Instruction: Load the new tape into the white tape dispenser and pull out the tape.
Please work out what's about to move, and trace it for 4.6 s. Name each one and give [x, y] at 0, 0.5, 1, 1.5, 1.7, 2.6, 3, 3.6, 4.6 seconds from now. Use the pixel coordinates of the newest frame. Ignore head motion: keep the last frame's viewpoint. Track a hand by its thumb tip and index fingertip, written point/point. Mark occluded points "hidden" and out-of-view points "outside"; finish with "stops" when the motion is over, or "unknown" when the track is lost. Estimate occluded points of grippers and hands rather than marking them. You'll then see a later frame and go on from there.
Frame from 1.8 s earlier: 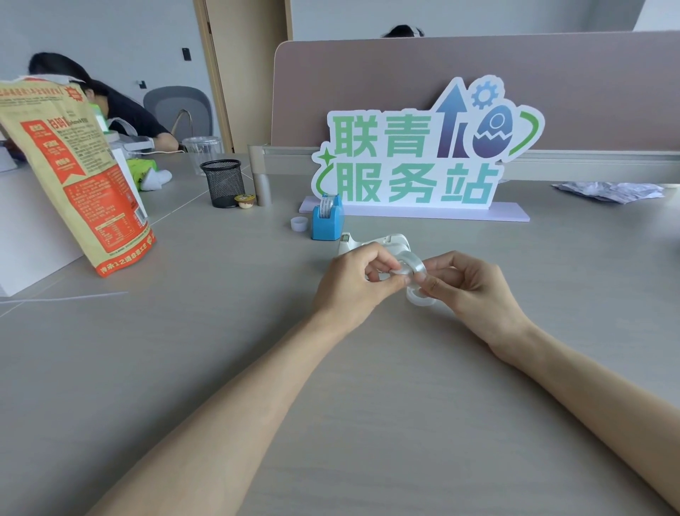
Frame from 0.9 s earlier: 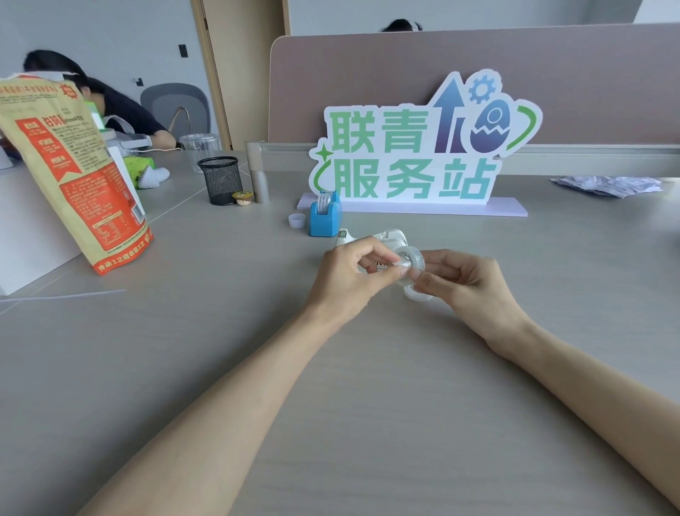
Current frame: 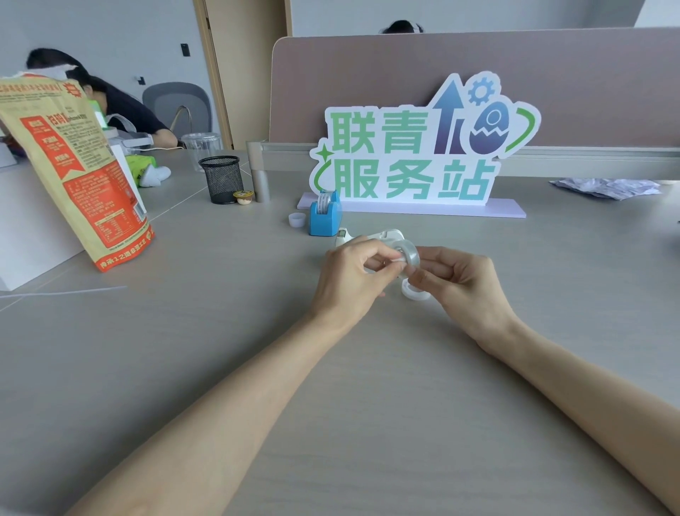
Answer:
small white tape spindle: [398, 259] [399, 257] [402, 260] [405, 264] [407, 263] [412, 261] [405, 261] [412, 252] [414, 244]
left hand: [401, 262]/[400, 259] [402, 261]/[398, 254] [409, 258]/[402, 249] [402, 262]/[401, 259] [406, 262]/[402, 260] [408, 259]/[404, 260] [401, 260]/[403, 252] [395, 249]/[396, 236] [386, 248]/[391, 250]
right hand: [409, 267]/[400, 250] [410, 268]/[399, 250] [407, 270]/[403, 258] [409, 273]/[403, 255] [410, 271]/[405, 255] [414, 265]/[411, 250] [410, 268]/[407, 256] [424, 253]/[415, 252] [418, 264]/[431, 250]

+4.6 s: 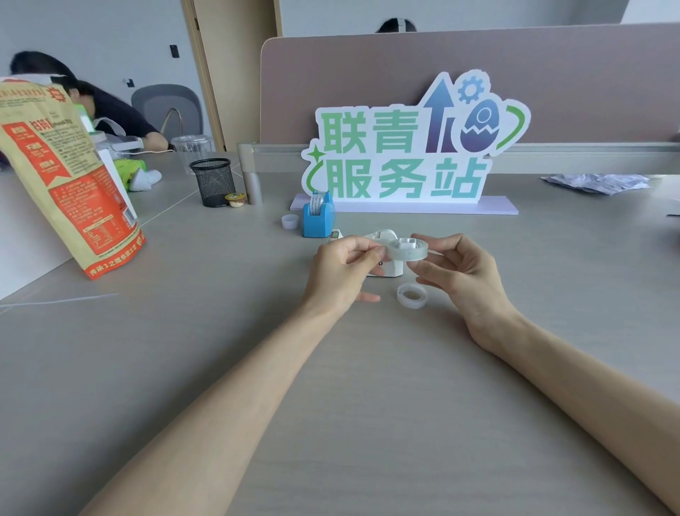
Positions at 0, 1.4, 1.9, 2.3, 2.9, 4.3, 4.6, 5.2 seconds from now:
clear tape roll: [407, 250] [378, 233] [373, 237] stops
small white tape spindle: [407, 245] [379, 235] [375, 239] stops
left hand: [379, 249]/[385, 251] [355, 231]/[355, 232] [352, 229]/[351, 232] [343, 228]/[344, 231] [328, 226]/[332, 229] [301, 232]/[308, 247] [307, 241]/[308, 252] [292, 249]/[319, 231]
right hand: [411, 264]/[424, 250] [392, 229]/[392, 220] [392, 235]/[381, 227] [390, 247]/[376, 227] [378, 248]/[380, 212] [384, 233]/[379, 219] [385, 235]/[378, 226] [387, 237]/[379, 225]

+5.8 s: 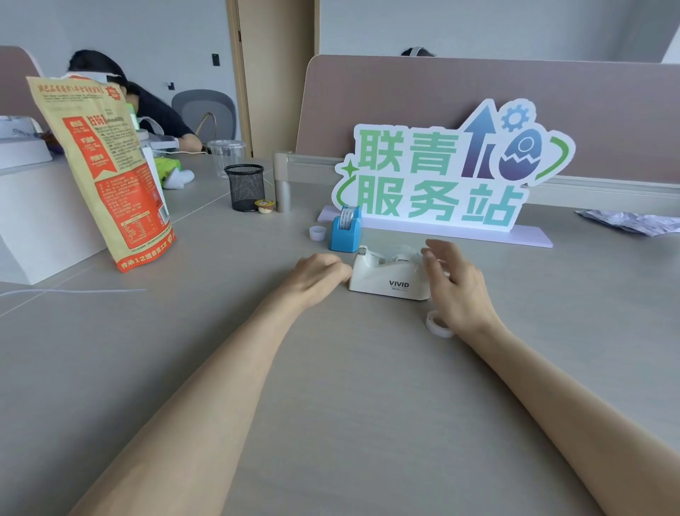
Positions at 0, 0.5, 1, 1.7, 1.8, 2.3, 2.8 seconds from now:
clear tape roll: [404, 256] [395, 258] [392, 253] [399, 227] stops
white tape dispenser: [391, 276] [390, 275] [391, 265] [398, 236] stops
left hand: [346, 274]/[337, 284] [374, 269]/[367, 278] [396, 283]/[384, 262] [400, 245]/[378, 246] [400, 247]/[378, 249] [389, 284]/[393, 268] [372, 278]/[378, 268]
right hand: [430, 253]/[423, 243] [434, 255]/[425, 261] [400, 281]/[408, 266] [409, 258]/[408, 247] [413, 262]/[408, 252] [432, 327]/[430, 314] [432, 264]/[429, 260]

